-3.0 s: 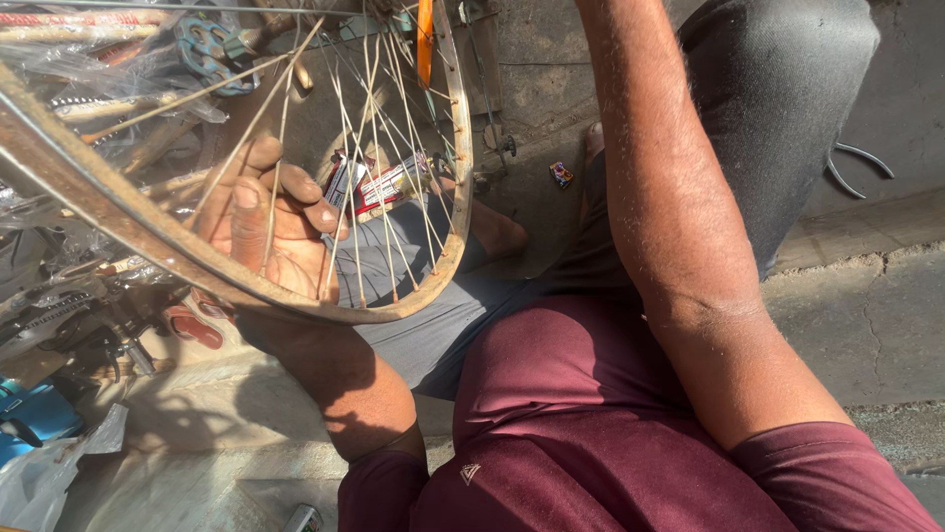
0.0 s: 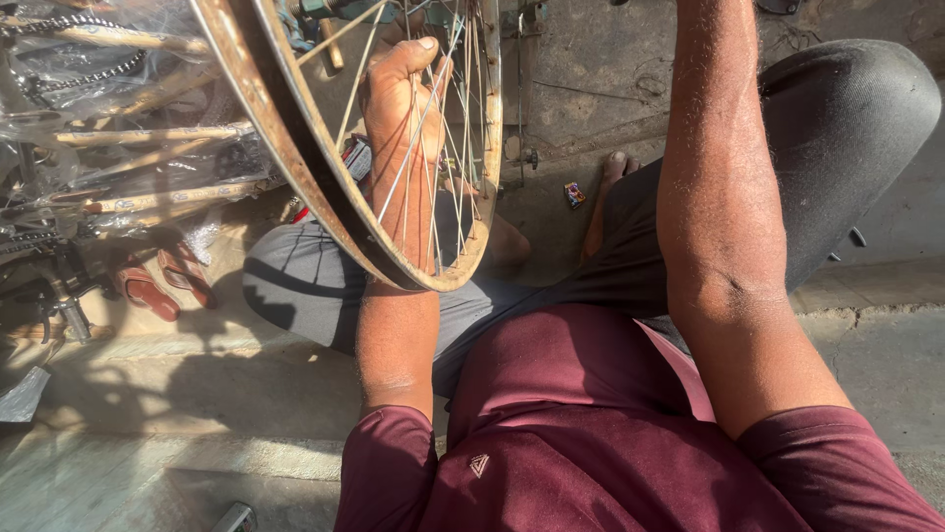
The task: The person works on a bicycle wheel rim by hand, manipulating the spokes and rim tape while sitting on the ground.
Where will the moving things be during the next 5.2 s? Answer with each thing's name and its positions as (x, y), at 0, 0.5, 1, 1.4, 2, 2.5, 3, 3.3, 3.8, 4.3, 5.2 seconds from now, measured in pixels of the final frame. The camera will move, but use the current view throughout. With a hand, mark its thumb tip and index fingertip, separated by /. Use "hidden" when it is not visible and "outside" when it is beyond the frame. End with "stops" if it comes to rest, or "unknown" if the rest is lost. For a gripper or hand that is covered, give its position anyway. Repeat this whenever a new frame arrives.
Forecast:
rusty spoked bicycle wheel: (369, 96) (376, 97) (386, 99) (396, 100) (418, 106) (425, 103) (418, 86) (420, 90) (411, 93) stops
loose metal spoke: hidden hidden (333, 26) (311, 93) (458, 130) (443, 108) (442, 101) (441, 107) (431, 121) (445, 108) (433, 89)
left hand: (421, 45)/(414, 46) (404, 33)/(400, 30) (226, 71)/(248, 70) (210, 126)/(226, 132) (470, 198)/(452, 180) (429, 115)/(432, 92) (421, 96)/(452, 86) (419, 96)/(467, 97) (453, 136)/(442, 82) (450, 106)/(459, 103) (452, 83)/(467, 59)

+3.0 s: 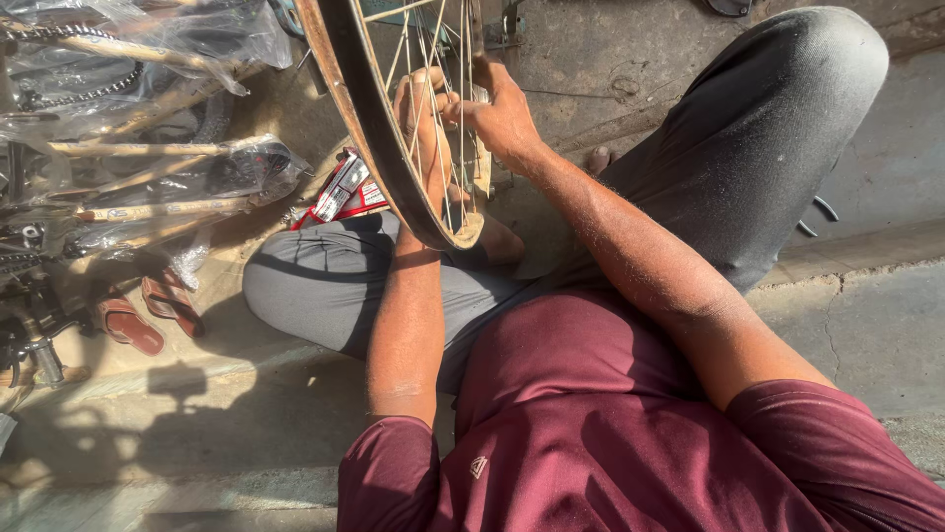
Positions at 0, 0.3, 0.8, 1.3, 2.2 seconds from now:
left hand: (414, 81)/(439, 76) (412, 79)/(454, 86) (448, 107)/(433, 64) (436, 101)/(443, 101) (440, 71)/(452, 53)
right hand: (451, 114)/(477, 60) (452, 121)/(466, 68) (442, 118)/(455, 105) (442, 112)/(464, 73) (446, 130)/(456, 94)

